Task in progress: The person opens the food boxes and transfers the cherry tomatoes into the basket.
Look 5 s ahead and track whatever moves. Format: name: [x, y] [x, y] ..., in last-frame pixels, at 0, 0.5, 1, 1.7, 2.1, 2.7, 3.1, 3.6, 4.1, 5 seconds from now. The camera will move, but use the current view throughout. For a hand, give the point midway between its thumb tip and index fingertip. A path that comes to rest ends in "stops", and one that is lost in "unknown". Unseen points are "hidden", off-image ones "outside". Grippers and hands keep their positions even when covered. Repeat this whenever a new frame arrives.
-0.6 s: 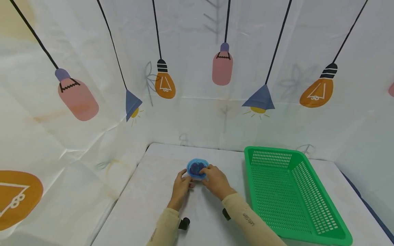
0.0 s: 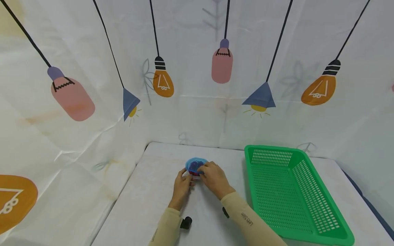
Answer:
blue plastic lid: [196, 165] [196, 158] [205, 144] [216, 160] [217, 162] stops
right hand: [199, 175] [204, 161] [218, 149] [224, 168] [225, 172] [226, 172] [213, 164] [201, 170] [196, 175] [196, 177]

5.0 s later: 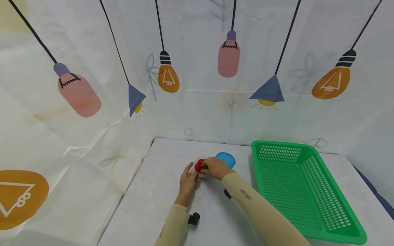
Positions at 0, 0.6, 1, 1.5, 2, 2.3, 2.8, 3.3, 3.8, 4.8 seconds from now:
small red cherry tomato: hidden hidden hidden [206, 164] [208, 159] [211, 154] [223, 143] [237, 136] [258, 134] [267, 155]
right hand: [202, 173] [202, 173] [203, 172] [203, 170] [203, 163] [207, 158] [219, 145] [234, 138] [255, 135] [266, 158]

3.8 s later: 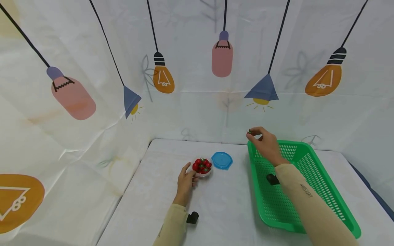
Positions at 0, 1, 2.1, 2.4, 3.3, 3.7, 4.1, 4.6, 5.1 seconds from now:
small red cherry tomato: [251, 133] [262, 154] [259, 166] stops
right hand: [250, 134] [262, 156] [263, 167] [264, 159] [250, 134] [235, 136] [223, 141] [208, 157] [200, 166]

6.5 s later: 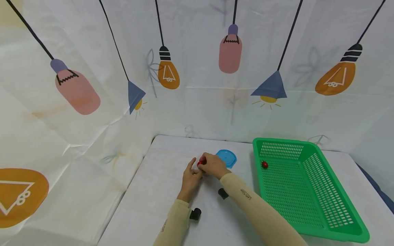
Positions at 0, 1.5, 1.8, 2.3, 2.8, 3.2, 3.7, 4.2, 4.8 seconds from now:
plump red cherry tomato: [203, 162] [203, 161] [204, 159] [206, 157] [209, 153] [216, 148] [234, 141] [249, 139] [266, 144]
right hand: [200, 166] [200, 166] [202, 163] [204, 159] [208, 154] [216, 148] [235, 141] [250, 139] [268, 144]

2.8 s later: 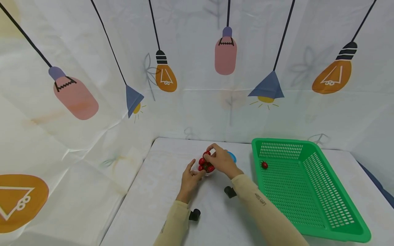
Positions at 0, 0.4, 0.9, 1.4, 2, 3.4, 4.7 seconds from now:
plump red cherry tomato: [207, 154] [215, 149] [232, 142] [247, 140] [265, 144] [271, 160] [270, 164]
right hand: [206, 155] [214, 149] [233, 142] [248, 140] [266, 144] [272, 163] [270, 154]

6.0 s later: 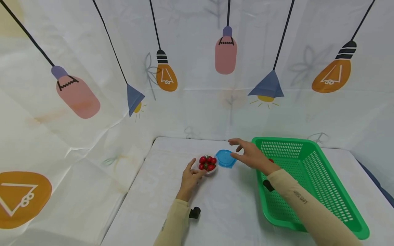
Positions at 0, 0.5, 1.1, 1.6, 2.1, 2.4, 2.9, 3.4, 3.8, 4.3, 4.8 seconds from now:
red cherry tomato: [214, 161] [214, 161] [214, 161] [214, 161] [213, 160] [213, 159] [214, 160] [213, 160] [214, 157] [215, 153] [220, 147]
right hand: [231, 149] [223, 147] [213, 159] [212, 162] [212, 164] [212, 165] [212, 167] [212, 167] [211, 163] [212, 156] [218, 149]

